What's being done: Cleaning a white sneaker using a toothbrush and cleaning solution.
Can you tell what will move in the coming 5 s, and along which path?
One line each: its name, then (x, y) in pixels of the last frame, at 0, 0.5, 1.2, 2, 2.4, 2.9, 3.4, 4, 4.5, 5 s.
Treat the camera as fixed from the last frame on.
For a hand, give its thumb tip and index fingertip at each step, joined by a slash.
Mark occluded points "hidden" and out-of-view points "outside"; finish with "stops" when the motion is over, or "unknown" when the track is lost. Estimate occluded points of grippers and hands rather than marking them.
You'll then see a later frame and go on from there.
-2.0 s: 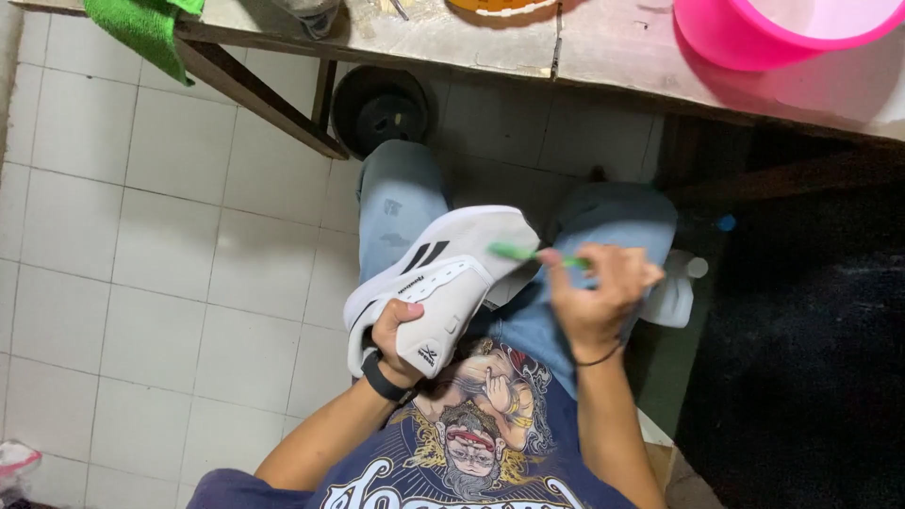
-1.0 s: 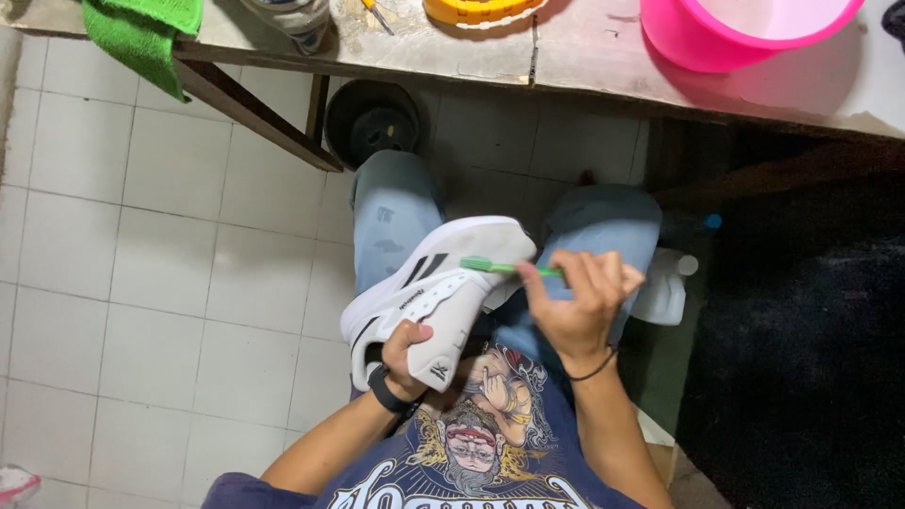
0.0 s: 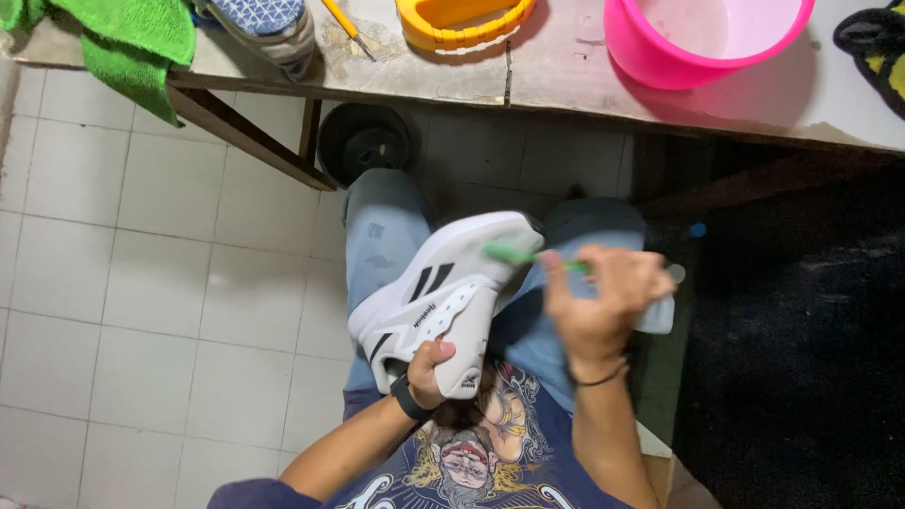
white sneaker with black stripes: (443, 296) (443, 288) (453, 282) (457, 284) (456, 273) (457, 279) (453, 281) (452, 291) (411, 268) (379, 232)
green toothbrush: (552, 262) (577, 250) (583, 252) (603, 237) (550, 252) (544, 257) (538, 255) (566, 250) (553, 257) (475, 281)
left hand: (456, 347)/(478, 336) (433, 328)/(460, 297) (419, 315)/(458, 277) (414, 292)/(460, 261) (400, 272)/(442, 249) (403, 278)/(444, 255) (415, 285)/(452, 263) (421, 305)/(457, 280) (412, 266)/(432, 272) (379, 265)/(377, 254)
right hand: (544, 252)/(575, 266) (570, 240)/(600, 256) (574, 244)/(610, 256) (595, 233)/(634, 245) (539, 245)/(575, 252) (534, 247)/(567, 253) (528, 246)/(560, 252) (561, 240)/(594, 252) (546, 245)/(582, 256) (471, 274)/(497, 272)

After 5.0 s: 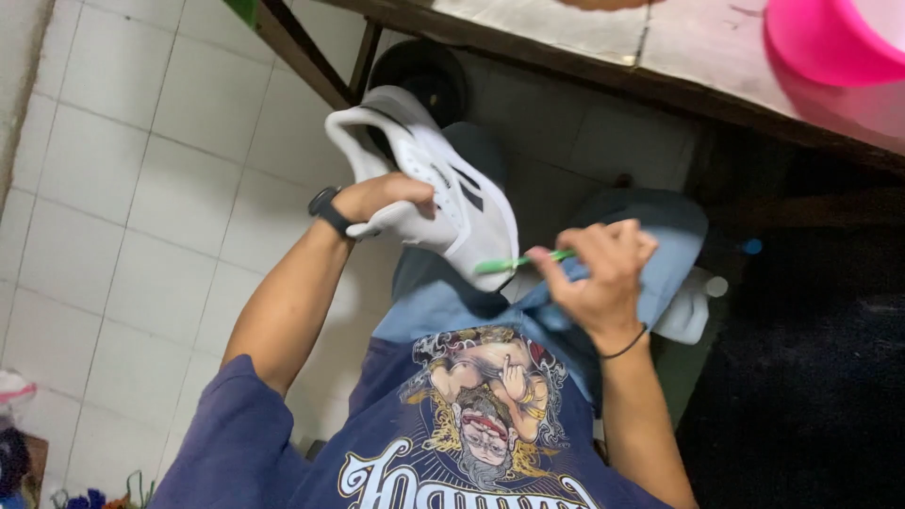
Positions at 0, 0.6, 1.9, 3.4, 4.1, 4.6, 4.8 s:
white sneaker with black stripes: (431, 188) (455, 191) (466, 191) stops
green toothbrush: (534, 259) (562, 214) (525, 239) (570, 217) (552, 244) (578, 242) (560, 264)
left hand: (426, 222)/(424, 210) (468, 210)/(474, 209) (482, 212)/(485, 214) (500, 204)/(479, 213) stops
right hand: (532, 251)/(560, 255) (562, 210)/(588, 206) (522, 231)/(543, 224) (568, 211)/(590, 208) (546, 236)/(570, 234) (571, 235)/(600, 238) (556, 256)/(578, 255)

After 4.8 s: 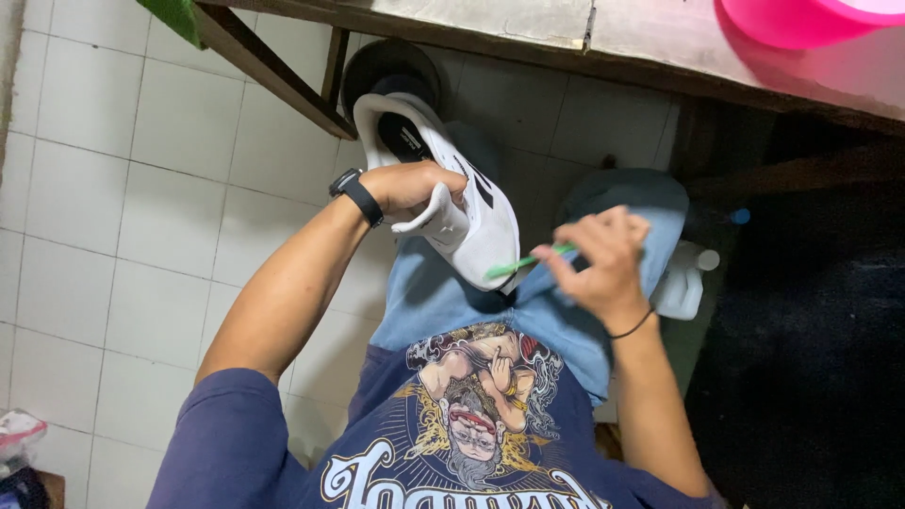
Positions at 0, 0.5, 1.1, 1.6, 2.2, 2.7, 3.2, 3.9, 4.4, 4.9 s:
green toothbrush: (540, 257) (530, 270) (551, 257) (542, 268) (553, 256) (524, 267) (535, 232) (521, 228) (495, 237) (525, 214)
right hand: (535, 250)/(557, 247) (525, 263)/(551, 257) (544, 249)/(571, 248) (535, 259)/(563, 256) (546, 249)/(571, 246) (516, 261)/(543, 255) (527, 224)/(554, 222) (514, 220)/(537, 214) (485, 233)/(508, 223) (520, 207)/(543, 204)

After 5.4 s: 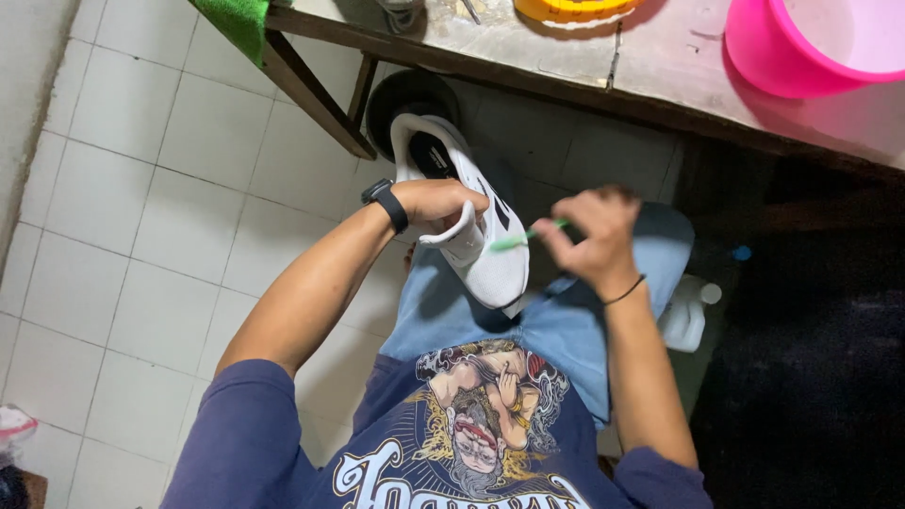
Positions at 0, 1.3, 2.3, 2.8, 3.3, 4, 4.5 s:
white sneaker with black stripes: (461, 211) (459, 206) (473, 222) (479, 224) (457, 208) (464, 205) (466, 210)
green toothbrush: (540, 232) (547, 283) outside outside (731, 127) (536, 226) (527, 253)
left hand: (479, 225)/(469, 230) (475, 223)/(463, 226) (510, 204)/(495, 217) (503, 188)/(488, 211) (484, 180)/(474, 179) (484, 183)/(476, 208) (493, 187)/(479, 218)
right hand: (534, 225)/(554, 222) (540, 276)/(564, 275) outside outside unknown

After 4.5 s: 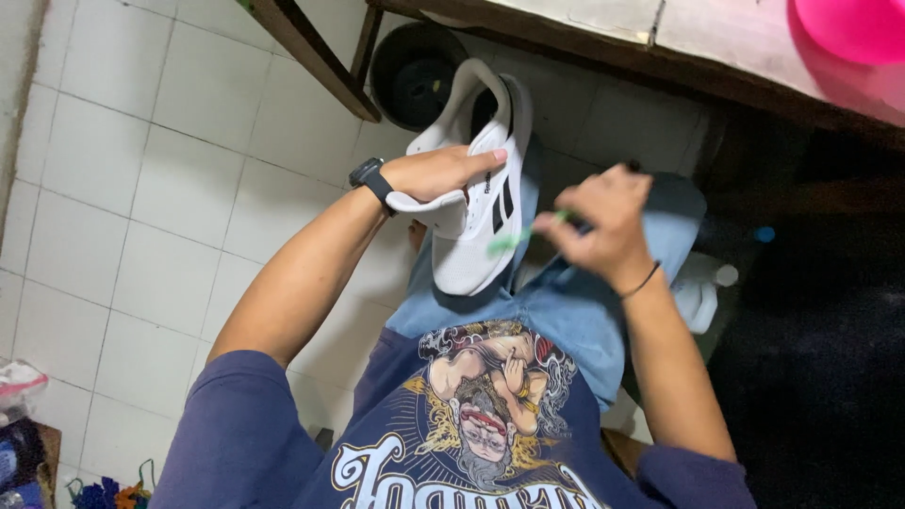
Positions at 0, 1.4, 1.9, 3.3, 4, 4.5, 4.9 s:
green toothbrush: (540, 228) (508, 265) (511, 267) (519, 266) (511, 270) (511, 264) (515, 263)
right hand: (530, 222)/(560, 215) (507, 252)/(533, 243) (517, 252)/(546, 245) (523, 259)/(553, 250) (510, 264)/(539, 254) (512, 251)/(542, 243) (510, 253)/(539, 244)

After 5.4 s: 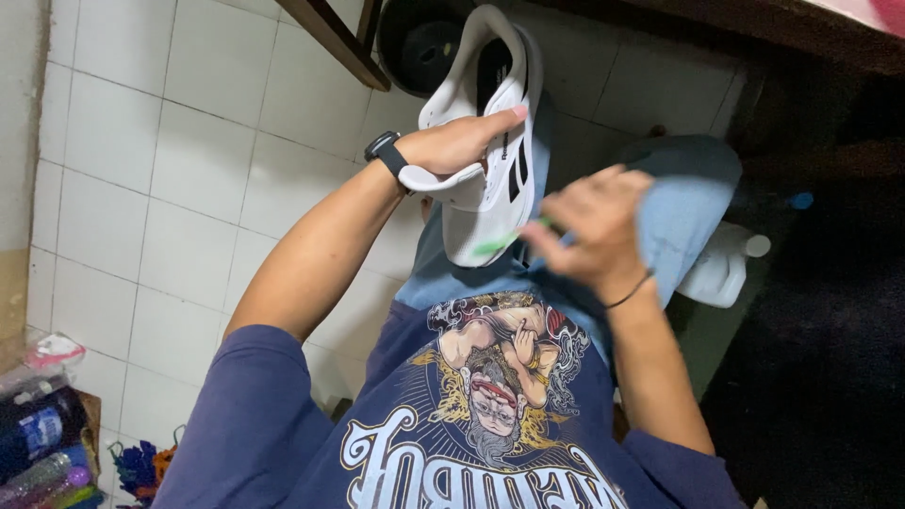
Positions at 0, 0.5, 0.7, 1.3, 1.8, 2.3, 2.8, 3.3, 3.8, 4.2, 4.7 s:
white sneaker with black stripes: (484, 139) (480, 141) (480, 147) (478, 150) (474, 176) (478, 179) stops
green toothbrush: (525, 233) (558, 208) (518, 244) (514, 236) (521, 224) (573, 173) (547, 189) (526, 209) (540, 192) (540, 203) (513, 250)
left hand: (528, 121)/(515, 157) (537, 116)/(525, 157) (532, 115)/(521, 152) (514, 121)/(514, 179) (482, 148)/(471, 201) (483, 158)/(468, 203) (493, 157)/(483, 205) (482, 156)/(474, 211) (489, 157)/(474, 218) (489, 157)/(469, 220) (482, 152)/(464, 217)
right hand: (530, 216)/(557, 211) (543, 206)/(568, 201) (517, 228)/(543, 218) (509, 220)/(537, 210) (522, 205)/(550, 199) (555, 177)/(580, 172) (538, 186)/(565, 177) (526, 190)/(553, 178) (539, 170)/(564, 163) (537, 192)/(562, 184) (518, 230)/(542, 223)

